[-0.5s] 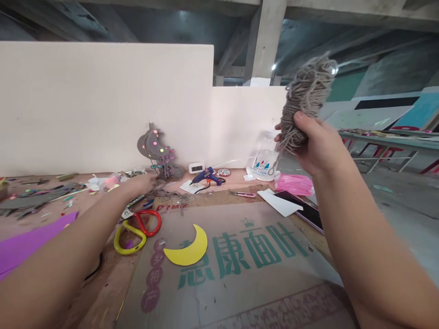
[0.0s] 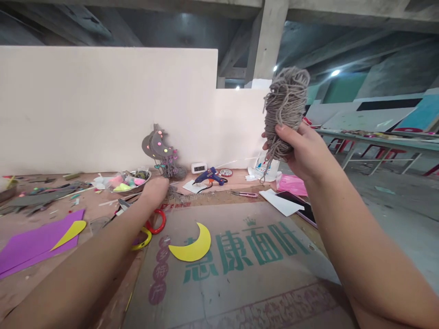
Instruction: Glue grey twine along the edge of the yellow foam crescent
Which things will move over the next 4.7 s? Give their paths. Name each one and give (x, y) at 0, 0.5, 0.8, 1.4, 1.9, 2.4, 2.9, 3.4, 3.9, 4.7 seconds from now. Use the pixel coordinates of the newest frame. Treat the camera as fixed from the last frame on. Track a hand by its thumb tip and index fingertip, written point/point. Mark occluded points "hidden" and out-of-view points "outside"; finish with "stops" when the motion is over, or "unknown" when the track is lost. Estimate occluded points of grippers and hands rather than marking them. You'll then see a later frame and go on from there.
grey twine bundle: (286, 111) (282, 115) (284, 112) (263, 121) (217, 161) (208, 170) (244, 180) (245, 168) (232, 180) (249, 169)
loose tangle of grey twine: (172, 193) (169, 195) (160, 183) (142, 174) hidden hidden hidden hidden hidden hidden
left hand: (173, 189)/(171, 186) (173, 190)/(171, 186) (159, 178)/(161, 178) (147, 173)/(147, 168) (212, 204)/(216, 213) (189, 178)/(187, 190) (148, 156)/(149, 157) (172, 193)/(171, 182) (182, 177)/(183, 187) (129, 164)/(124, 169)
right hand: (277, 126)/(274, 127) (272, 128)/(270, 129) (274, 128)/(271, 126) (257, 138)/(255, 137) (218, 170)/(215, 167) (219, 179)/(210, 175) (254, 173)/(250, 177) (258, 162)/(256, 171) (246, 170)/(241, 177) (260, 161)/(262, 173)

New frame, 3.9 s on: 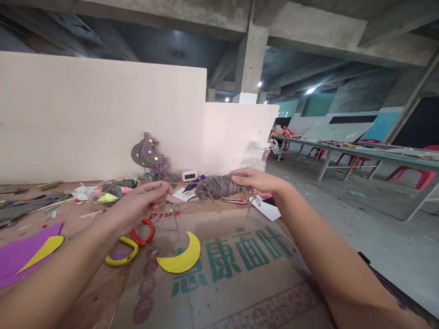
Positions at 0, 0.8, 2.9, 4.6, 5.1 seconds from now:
grey twine bundle: (219, 187) (236, 176) (241, 189) (227, 190) (227, 189)
left hand: (171, 185)/(171, 196) (116, 172)/(110, 178) (162, 181)/(167, 184) (151, 168)/(153, 181) (190, 207)/(193, 194)
right hand: (232, 178)/(228, 184) (245, 169)/(247, 180) (253, 184)/(254, 181) (244, 173)/(246, 181) (208, 190)/(194, 194)

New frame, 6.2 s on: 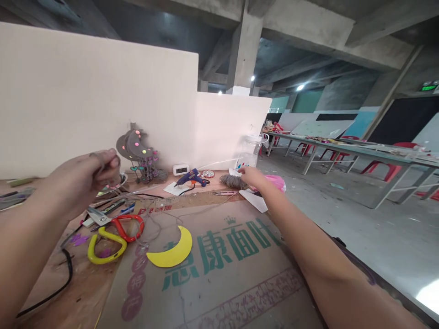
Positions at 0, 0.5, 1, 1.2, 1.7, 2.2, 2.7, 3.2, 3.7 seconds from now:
yellow foam crescent: (176, 255) (176, 255) (176, 255) (176, 255) (176, 255) (176, 255) (176, 255) (176, 255) (187, 242)
left hand: (119, 156)/(111, 170) (103, 149)/(97, 159) (117, 186)/(126, 187) (181, 200)/(185, 172) (161, 181)/(158, 197) (132, 172)/(124, 189) (143, 197)/(130, 209) (135, 199)/(143, 193) (185, 256)/(181, 245)
right hand: (241, 179)/(238, 174) (196, 225)/(182, 209) (211, 180)/(210, 186) (193, 188)/(190, 192) (220, 190)/(223, 193) (241, 177)/(242, 178) (244, 154)/(239, 159) (240, 175)/(225, 165) (191, 217)/(188, 207)

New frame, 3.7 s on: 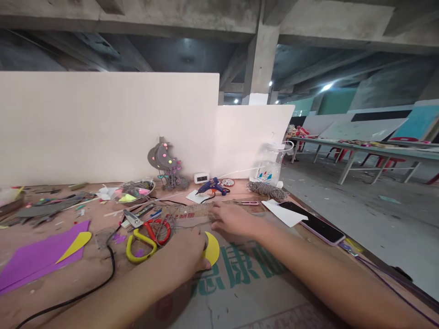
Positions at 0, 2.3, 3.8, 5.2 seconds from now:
yellow foam crescent: (211, 251) (213, 249) (210, 253) (168, 241)
left hand: (209, 266)/(205, 254) (199, 257)/(211, 248) (216, 267)/(228, 241) (201, 222)/(204, 218)
right hand: (213, 226)/(210, 216) (211, 215)/(208, 216) (214, 213)/(211, 212) (213, 204)/(209, 207)

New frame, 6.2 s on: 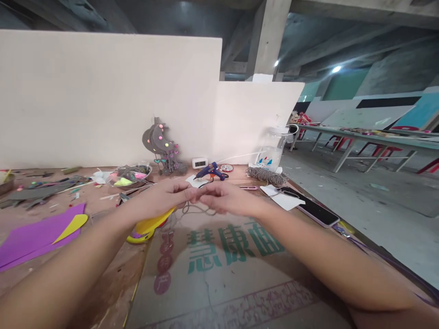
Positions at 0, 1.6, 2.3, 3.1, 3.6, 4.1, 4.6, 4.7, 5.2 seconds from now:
yellow foam crescent: (154, 222) (161, 224) (145, 207) (127, 201) (137, 202) (177, 230) (197, 224) (203, 225) (206, 222)
left hand: (201, 192)/(193, 204) (202, 188)/(197, 201) (185, 179)/(174, 189) (170, 167)/(168, 181) (176, 173)/(172, 185) (206, 197)/(204, 208) (207, 185)/(207, 188) (204, 185)/(206, 187) (208, 204)/(203, 212)
right hand: (199, 199)/(192, 196) (206, 193)/(198, 181) (261, 152)/(260, 144) (219, 182)/(215, 192) (239, 174)/(235, 182) (203, 197)/(195, 180) (200, 212)/(205, 219) (209, 208)/(211, 215) (220, 198)/(214, 200)

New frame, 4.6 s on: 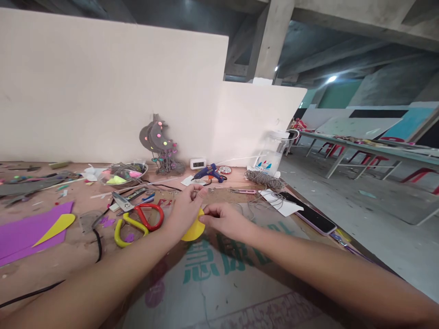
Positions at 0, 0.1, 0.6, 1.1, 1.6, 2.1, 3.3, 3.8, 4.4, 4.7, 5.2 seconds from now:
yellow foam crescent: (194, 229) (201, 231) (204, 227) (201, 222) (207, 226) (207, 227) (211, 228) (160, 133) (166, 136) (166, 136) (210, 194)
left hand: (207, 188)/(206, 191) (204, 189)/(205, 190) (206, 208)/(201, 216) (201, 209)/(196, 192) (214, 223)/(215, 218) (210, 212)/(215, 219) (222, 217)/(228, 213) (157, 126)/(154, 127) (161, 136)/(158, 137) (162, 135)/(159, 137) (206, 188)/(207, 186)
right hand: (199, 217)/(203, 224) (207, 213)/(210, 220) (220, 202)/(213, 204) (226, 216)/(215, 200) (213, 236)/(207, 199) (214, 214)/(211, 204) (225, 207)/(219, 210) (220, 199)/(218, 203) (218, 204)/(216, 207) (219, 204)/(216, 206) (224, 199)/(215, 210)

